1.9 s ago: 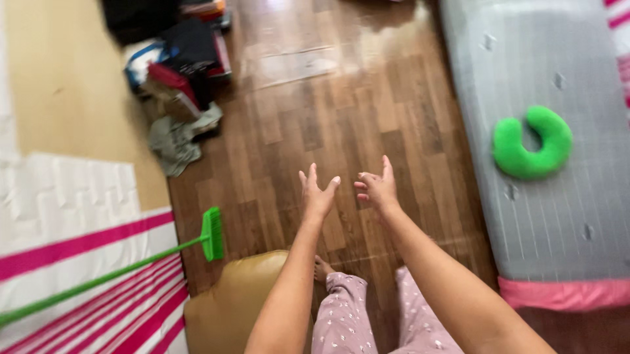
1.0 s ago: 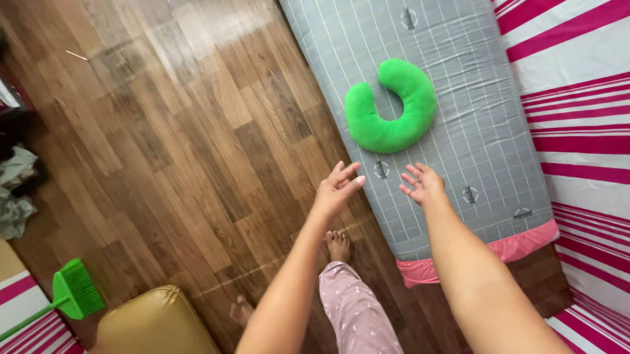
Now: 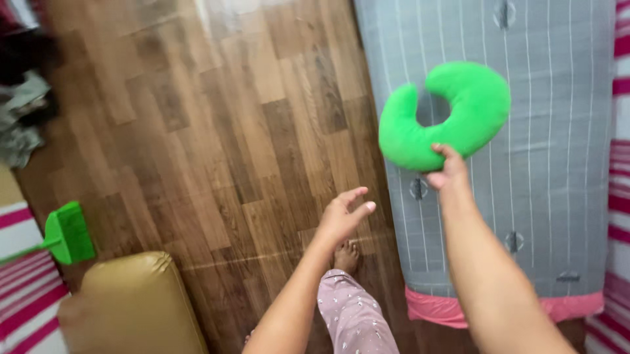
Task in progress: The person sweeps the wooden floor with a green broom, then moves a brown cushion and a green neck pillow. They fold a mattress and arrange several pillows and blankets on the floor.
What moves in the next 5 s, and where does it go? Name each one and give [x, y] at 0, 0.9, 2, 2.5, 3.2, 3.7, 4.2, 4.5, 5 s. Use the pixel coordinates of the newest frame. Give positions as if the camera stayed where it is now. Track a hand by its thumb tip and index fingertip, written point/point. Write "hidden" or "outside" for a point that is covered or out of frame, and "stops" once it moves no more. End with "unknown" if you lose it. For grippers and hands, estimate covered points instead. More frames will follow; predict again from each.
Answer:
green neck pillow: [448, 128] [129, 326] [80, 345] [80, 345] [80, 345] hidden hidden hidden hidden
left hand: [371, 207]/[362, 191] outside outside outside [385, 326]/[374, 284] [520, 291]/[573, 244] [550, 212]/[593, 187] [517, 191]/[533, 177] [478, 203]/[511, 192]
right hand: [434, 147]/[434, 141] outside/[122, 353] outside [159, 343]/[166, 323] [436, 271]/[425, 274] [550, 279]/[540, 274] [547, 247]/[557, 242] [523, 240]/[540, 232] [562, 216]/[606, 214]

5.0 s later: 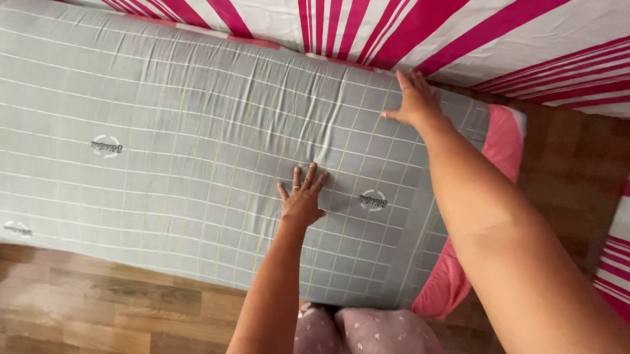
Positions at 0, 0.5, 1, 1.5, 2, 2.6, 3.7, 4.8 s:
gray and pink mattress: [231, 162] [231, 162] [229, 168] [234, 166] [235, 162] [191, 194] [179, 232] [243, 303]
left hand: [322, 216]/[326, 172] [318, 137]/[316, 93] [322, 95]/[329, 76] [316, 110]/[320, 101] [318, 101]/[321, 89] [284, 243]/[284, 178] [17, 311]/[41, 214] outside
right hand: [382, 120]/[400, 69] [363, 118]/[375, 91] [365, 142]/[378, 127] [359, 82]/[370, 51] [353, 91]/[368, 75] [414, 240]/[423, 227] outside outside

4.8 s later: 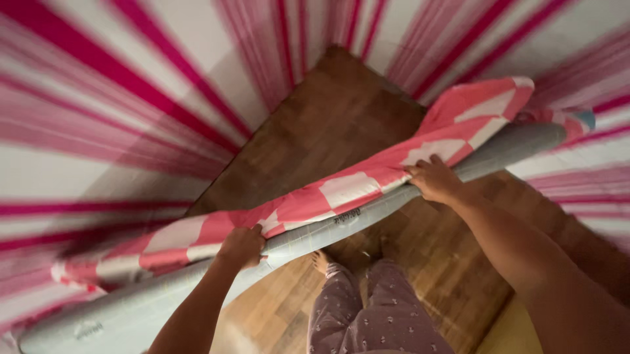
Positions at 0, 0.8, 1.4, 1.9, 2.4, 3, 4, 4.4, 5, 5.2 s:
gray and pink mattress: [310, 221] [308, 200] [622, 285] [623, 286] outside [599, 243] [585, 252] stops
left hand: [265, 260]/[256, 247] [247, 227]/[235, 218] [589, 236]/[593, 229] [623, 253]/[628, 243] [622, 226]/[626, 210] [608, 200]/[625, 194] [628, 242]/outside [601, 289]/outside outside outside
right hand: [424, 186]/[415, 183] [418, 173]/[412, 171] outside outside outside outside [578, 318]/[618, 332] [532, 346]/outside outside outside

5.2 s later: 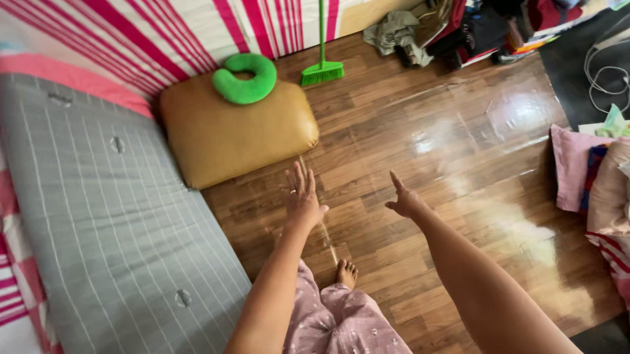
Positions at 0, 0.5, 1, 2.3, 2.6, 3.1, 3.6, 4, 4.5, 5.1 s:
green broom: [322, 54] [322, 54] [322, 54] [323, 66] [387, 108] [368, 106] [395, 167] [402, 213] [369, 169] [460, 237]
left hand: [326, 208]/[308, 167] [328, 133]/[313, 80] [323, 50]/outside [318, 13]/outside [332, 37]/[313, 6] [354, 73]/[352, 54] [370, 100]/[373, 83] [397, 115]/[403, 102] [427, 152]/[433, 140] [463, 187]/[467, 177]
right hand: [386, 204]/[392, 168] [358, 135]/[365, 108] [346, 46]/[357, 33] [333, 48]/[333, 51] [407, 97]/[407, 100] [384, 105]/[382, 105] [404, 170]/[405, 168] [413, 212]/[413, 215] [394, 175]/[392, 176] [483, 249]/[482, 245]

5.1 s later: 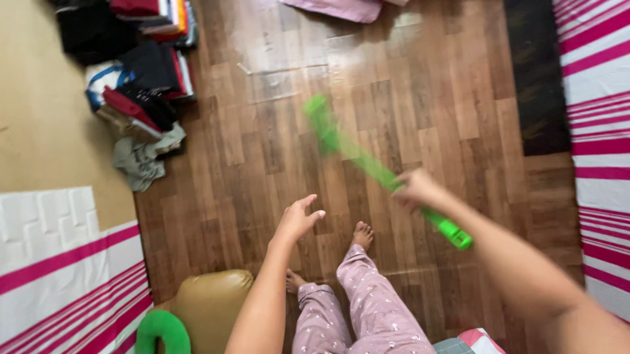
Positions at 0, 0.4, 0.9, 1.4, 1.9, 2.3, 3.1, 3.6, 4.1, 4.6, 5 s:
green broom: [379, 172] [418, 173] [383, 216] [406, 172] [435, 163] [388, 222] [427, 197] [450, 168] [469, 177] [503, 213] [558, 160]
left hand: [322, 215]/[312, 194] [342, 194]/[336, 175] [379, 183]/[375, 165] [395, 160]/[395, 147] [382, 129]/[386, 123] [401, 140]/[405, 135] [405, 131]/[408, 128] [409, 134]/[411, 131] [437, 143]/[440, 140] [497, 156]/[496, 153] [509, 162]/[514, 162]
right hand: [396, 195]/[392, 186] [432, 188]/[428, 184] [409, 228]/[401, 223] [426, 202]/[423, 188] [430, 206]/[437, 191] [378, 199]/[384, 202] [416, 198]/[419, 199] [451, 176]/[449, 181] [465, 158]/[466, 164] [488, 189]/[488, 191] [542, 177]/[539, 176]

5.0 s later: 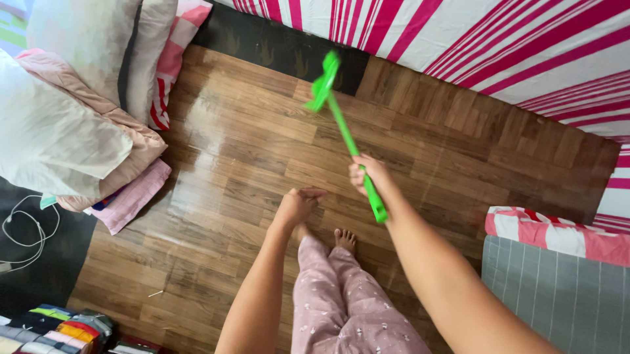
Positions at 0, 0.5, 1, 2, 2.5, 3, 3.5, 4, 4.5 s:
green broom: [348, 138] [337, 128] [357, 118] [368, 60] [367, 57] [315, 65] [267, 40] [279, 83] [282, 116]
left hand: [318, 200]/[322, 191] [312, 161]/[314, 155] [316, 129]/[317, 121] [359, 73]/[359, 67] [307, 83]/[302, 79] [261, 91]/[257, 88] [240, 99]/[236, 98] [235, 113]/[227, 114] [242, 126]/[235, 127]
right hand: [354, 159]/[354, 158] [329, 135]/[333, 137] [348, 126]/[351, 124] [365, 70]/[369, 70] [351, 61]/[353, 61] [299, 69]/[300, 66] [277, 47]/[278, 56] [289, 67]/[292, 73] [296, 95]/[293, 103]

